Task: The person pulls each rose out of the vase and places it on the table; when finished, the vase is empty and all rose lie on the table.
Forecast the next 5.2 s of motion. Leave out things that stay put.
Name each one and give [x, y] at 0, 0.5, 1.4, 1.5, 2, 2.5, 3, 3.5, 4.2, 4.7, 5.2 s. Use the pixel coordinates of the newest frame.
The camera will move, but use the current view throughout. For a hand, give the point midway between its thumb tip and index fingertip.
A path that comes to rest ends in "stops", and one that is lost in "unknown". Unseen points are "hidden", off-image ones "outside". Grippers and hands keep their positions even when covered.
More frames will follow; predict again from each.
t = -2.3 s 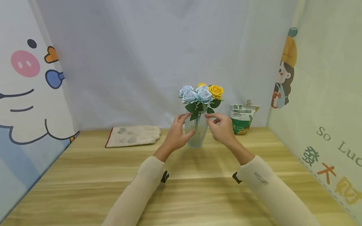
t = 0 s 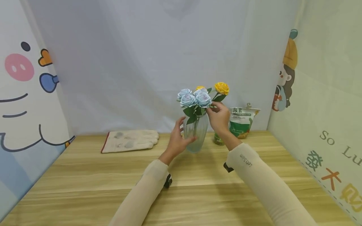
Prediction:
yellow rose: [222, 89] [222, 87] [222, 86] [222, 85] [230, 81] [239, 73] [260, 67] [270, 74] [260, 108] [260, 118] [263, 124]
right hand: [203, 105] [203, 103] [204, 103] [205, 103] [208, 99] [213, 93] [226, 88] [238, 101] [247, 134] [250, 141] [255, 145]

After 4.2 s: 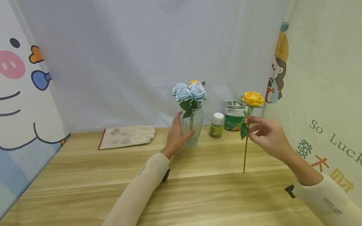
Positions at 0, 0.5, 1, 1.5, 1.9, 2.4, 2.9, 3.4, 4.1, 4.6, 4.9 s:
yellow rose: [253, 100] [253, 110] [256, 116] [256, 118] [255, 122] [254, 124] [252, 127] [249, 132] [253, 132] stops
right hand: [241, 126] [244, 132] [249, 136] [251, 137] [252, 139] [252, 141] [250, 141] [251, 145] [254, 145] [257, 140] [252, 132]

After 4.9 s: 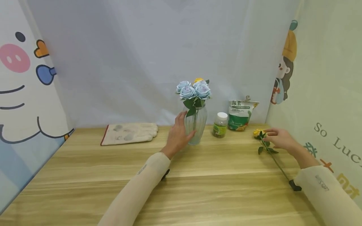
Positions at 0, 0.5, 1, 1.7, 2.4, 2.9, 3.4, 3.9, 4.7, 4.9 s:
light blue rose: [203, 91] [203, 91] [203, 91] [203, 91] [204, 91] [204, 91] [203, 92] [204, 92] [210, 88] [212, 84]
right hand: [256, 133] [236, 124] [213, 117] [196, 112] [200, 108] [196, 109] [195, 109] [196, 109] [198, 105] [199, 102]

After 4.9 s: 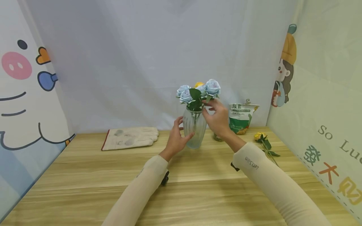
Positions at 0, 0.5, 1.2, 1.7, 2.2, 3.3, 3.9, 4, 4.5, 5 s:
light blue rose: [213, 87] [222, 80] [239, 63] [259, 56] [276, 58] [261, 83] [254, 91] [252, 94] [245, 101] [245, 103]
right hand: [200, 106] [205, 99] [215, 86] [225, 80] [237, 85] [239, 109] [244, 116] [243, 118] [246, 125] [246, 126]

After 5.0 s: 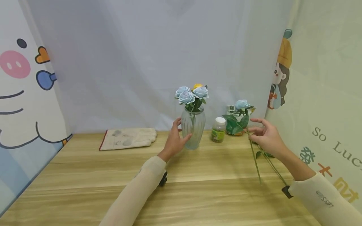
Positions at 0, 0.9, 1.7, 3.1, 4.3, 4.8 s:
light blue rose: [242, 105] [240, 108] [243, 114] [239, 131] [242, 137] [241, 136]
right hand: [243, 127] [241, 129] [245, 132] [243, 143] [245, 148] [244, 142]

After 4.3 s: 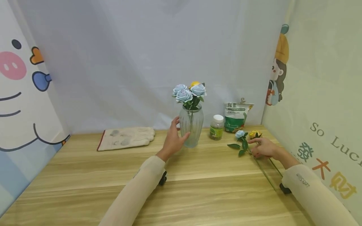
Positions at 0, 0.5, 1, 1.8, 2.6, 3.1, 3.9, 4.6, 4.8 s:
light blue rose: [198, 90] [198, 90] [198, 90] [198, 90] [198, 90] [198, 90] [198, 91] [202, 89] [205, 87]
right hand: [244, 145] [243, 139] [230, 134] [205, 124] [197, 110] [194, 107] [191, 106] [193, 104] [195, 102]

